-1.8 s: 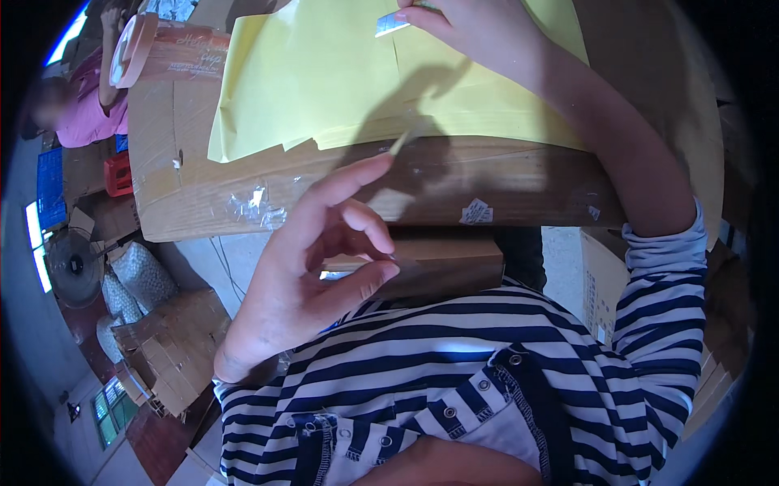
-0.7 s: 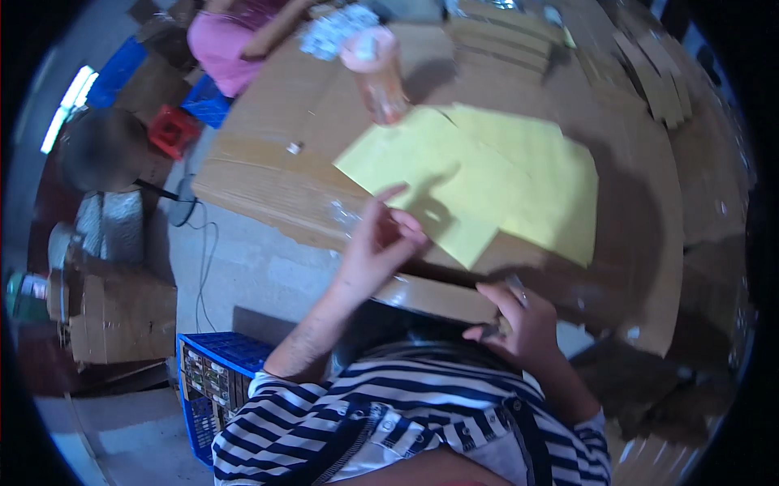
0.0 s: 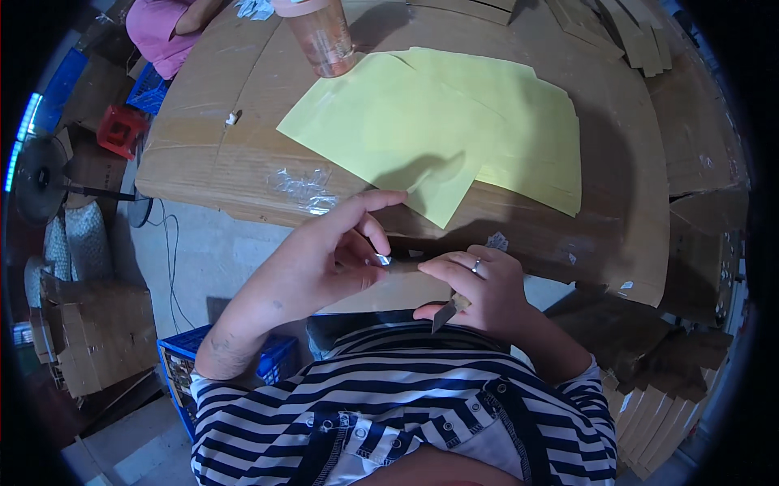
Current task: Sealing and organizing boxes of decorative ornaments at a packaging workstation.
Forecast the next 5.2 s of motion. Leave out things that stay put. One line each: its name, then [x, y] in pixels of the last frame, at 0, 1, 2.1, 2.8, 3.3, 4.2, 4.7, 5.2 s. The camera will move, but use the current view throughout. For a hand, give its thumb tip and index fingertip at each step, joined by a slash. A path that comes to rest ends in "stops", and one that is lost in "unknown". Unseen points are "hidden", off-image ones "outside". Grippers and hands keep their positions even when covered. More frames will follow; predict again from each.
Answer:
cardboard ornament box with clear lid: [396, 289] [407, 279] [475, 260] [474, 253] [487, 235] [349, 190] [448, 285] [428, 255]
small blade knife: [447, 312] hidden [597, 274] [600, 269] [600, 261] [578, 214] [483, 135] [478, 127]
left hand: [378, 278]/[398, 197] [325, 242]/[318, 171] [393, 279]/[376, 259] [414, 301]/[403, 202] [439, 271]/[432, 208] [242, 260]/[230, 199] [400, 307]/[435, 268] [447, 193]/[455, 170]
right hand: [420, 317]/[428, 267] [464, 310]/[479, 249] [572, 287]/[565, 232] [579, 279]/[565, 231] [578, 268]/[570, 225] [581, 230]/[537, 184] [472, 122]/[502, 114] [472, 103]/[490, 103]

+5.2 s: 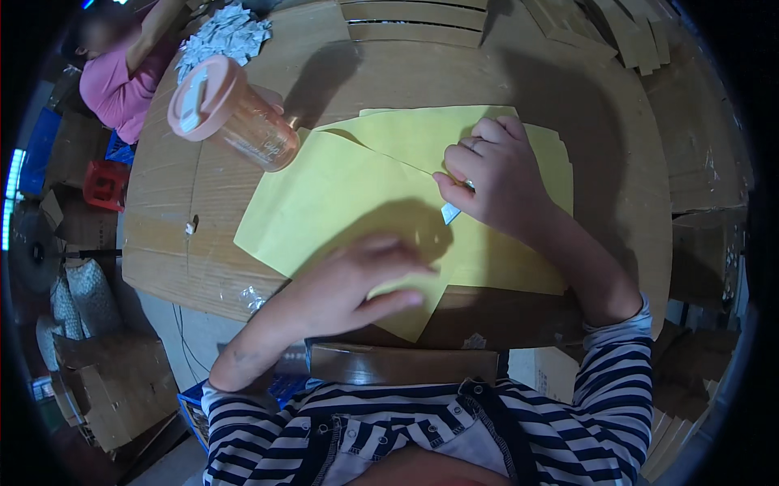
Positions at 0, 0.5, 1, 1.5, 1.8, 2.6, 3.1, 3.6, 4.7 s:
small blade knife: [453, 209] [452, 192] [451, 191] [451, 192] [451, 192] [453, 187] [467, 165] [461, 163] [467, 158]
left hand: [418, 308]/[427, 276] [433, 228]/[424, 195] [432, 222]/[428, 191] [427, 216]/[429, 193] [427, 218]/[431, 197] [398, 192]/[379, 153] [437, 185]/[423, 119] [436, 185]/[431, 124] [400, 366]/[422, 268]
right hand: [445, 177]/[466, 177] [460, 157]/[472, 163] [458, 157]/[470, 162] [458, 158]/[468, 162] [458, 156]/[474, 166] [458, 156]/[469, 159] [475, 136]/[486, 140] [475, 133]/[484, 139] [475, 131]/[494, 140]

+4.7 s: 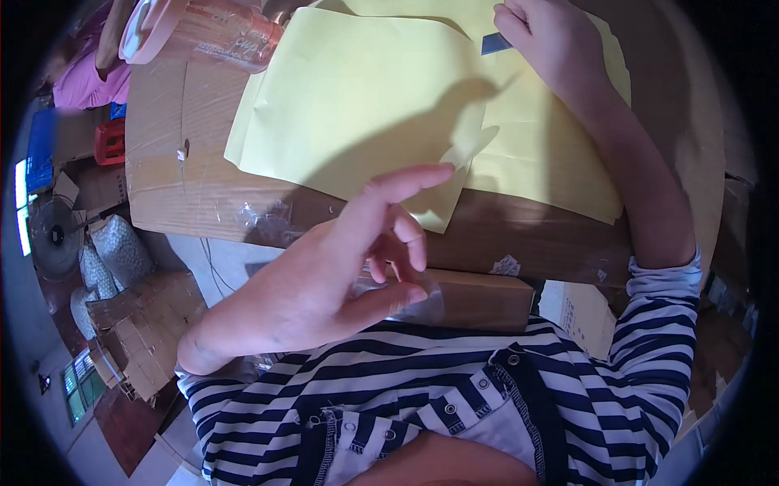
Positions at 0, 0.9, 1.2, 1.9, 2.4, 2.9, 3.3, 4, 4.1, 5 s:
cardboard ornament box with clear lid: [450, 301] [416, 293] [360, 350] [386, 315] [415, 317] [391, 312] [267, 154] hidden hidden hidden
small blade knife: [497, 43] [495, 42] [504, 48] [505, 45] [504, 49] [500, 58] [497, 58] [487, 60] stops
clear round sticker: [458, 158] [317, 202] [318, 217] [325, 270] [398, 268] hidden hidden hidden hidden hidden
left hand: [411, 297]/[437, 170] [352, 318]/[324, 229] [360, 359]/[274, 303] [303, 262]/[302, 248] [402, 287]/[386, 249] [373, 333]/[359, 266] [147, 170]/[189, 103] outside/[449, 19] outside/[460, 21] [469, 59]/[475, 69]
right hand: [504, 12]/[530, 24] [499, 12]/[522, 20] [503, 15]/[526, 23] [503, 14]/[528, 24] [506, 18]/[529, 29] [494, 20]/[517, 30] [495, 6]/outside unknown

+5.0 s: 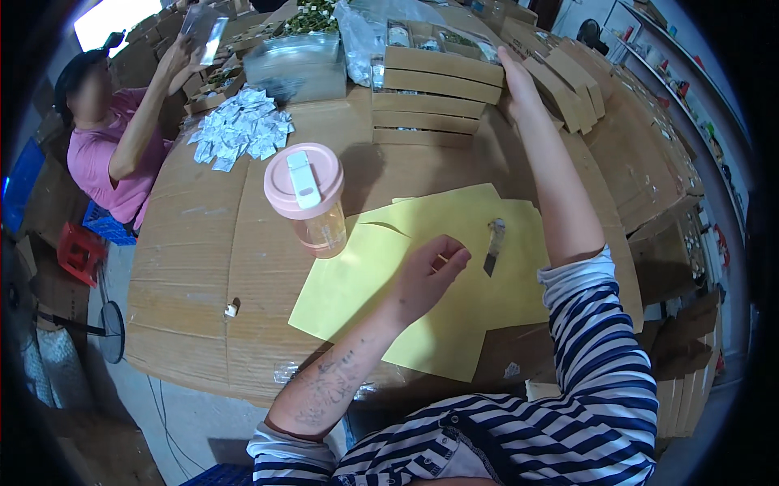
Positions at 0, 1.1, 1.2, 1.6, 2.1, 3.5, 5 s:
cardboard ornament box with clear lid: [443, 63] [441, 63] [441, 62] [442, 64] hidden [427, 60] [427, 60]
yellow sticker backing sheet: [389, 298] [389, 298] [389, 298] [384, 299] [389, 298] [439, 276] [439, 276]
left hand: [467, 255]/[465, 259] [465, 277]/[460, 273] [465, 276]/[460, 272] [464, 290]/[460, 271] [423, 335]/[440, 298] [400, 360]/[411, 346] [178, 255]/[150, 243]
right hand: [498, 45]/[498, 54] [366, 75]/[357, 60] [367, 74]/[360, 61] [370, 84]/[365, 72] [445, 230]/[444, 197] [448, 237]/[442, 208] [440, 240]/[436, 212]

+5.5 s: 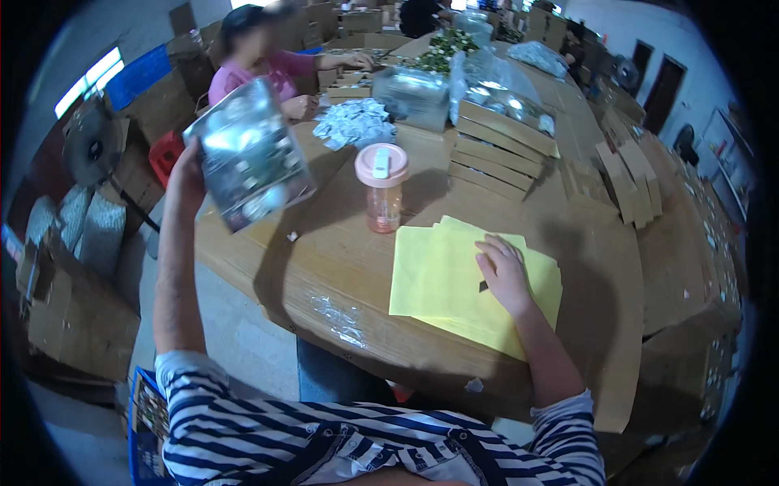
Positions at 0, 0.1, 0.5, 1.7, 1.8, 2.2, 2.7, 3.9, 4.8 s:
cardboard ornament box with clear lid: [252, 156] [233, 186] [416, 350] [425, 372] [425, 372] [425, 372] [425, 372] [425, 372] [439, 387]
small blade knife: [484, 286] [484, 286] [484, 286] [463, 284] [450, 284] [428, 286] [419, 284] stops
left hand: [194, 137]/[209, 135] [185, 138]/[213, 137] [457, 319]/[456, 278] [411, 308]/[407, 282] [404, 301]/[401, 275] [404, 308]/[397, 284] [407, 314]/[402, 286] [426, 356]/[421, 344] [408, 402]/[432, 358]
right hand: [478, 259]/[479, 245] [487, 251]/[486, 243] [444, 351]/[455, 296] [470, 281]/[475, 276] [457, 279]/[462, 277] [434, 285]/[441, 281] [433, 287]/[434, 282] [426, 285]/[432, 280] [422, 283]/[429, 278]

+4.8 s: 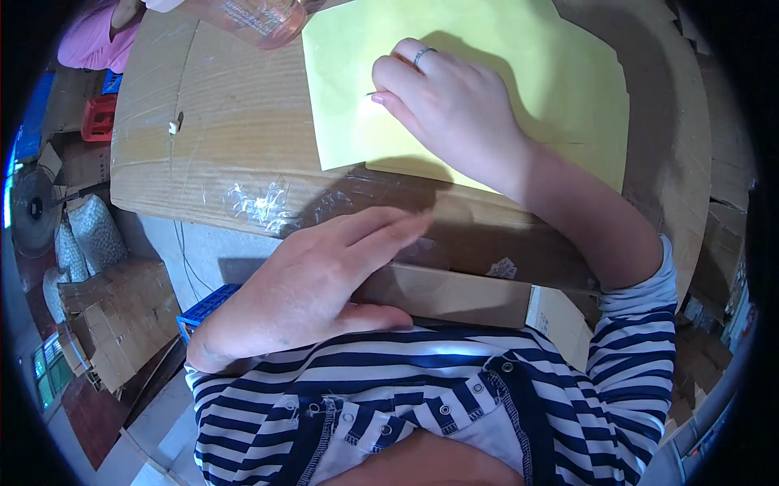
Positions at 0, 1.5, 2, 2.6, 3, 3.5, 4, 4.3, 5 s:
cardboard ornament box with clear lid: [444, 295] [381, 294] [381, 294] [381, 294] [381, 294] [402, 303] [407, 288] [414, 292] [373, 291]
small blade knife: [374, 94] [369, 69] [367, 72] [363, 71] [368, 70] [365, 69] [365, 67] [367, 68] [373, 27]
clear round sticker: hidden hidden hidden [350, 99] [362, 300] [372, 282] [378, 243] [376, 239] hidden
left hand: [399, 324]/[427, 242] [409, 309]/[424, 233] [342, 111]/[335, 80] [333, 111]/[326, 94] [356, 300]/[344, 280] [355, 362]/[360, 272] [356, 326]/[363, 226] [354, 328]/[374, 223] [297, 318]/[280, 265]
right hand: [385, 95]/[394, 84] [376, 63]/[394, 50] [375, 67]/[390, 54] [369, 67]/[388, 56] [373, 63]/[391, 53] [371, 61]/[389, 52] [371, 61]/[390, 52] [372, 61]/[390, 51] [384, 34]/[386, 25]

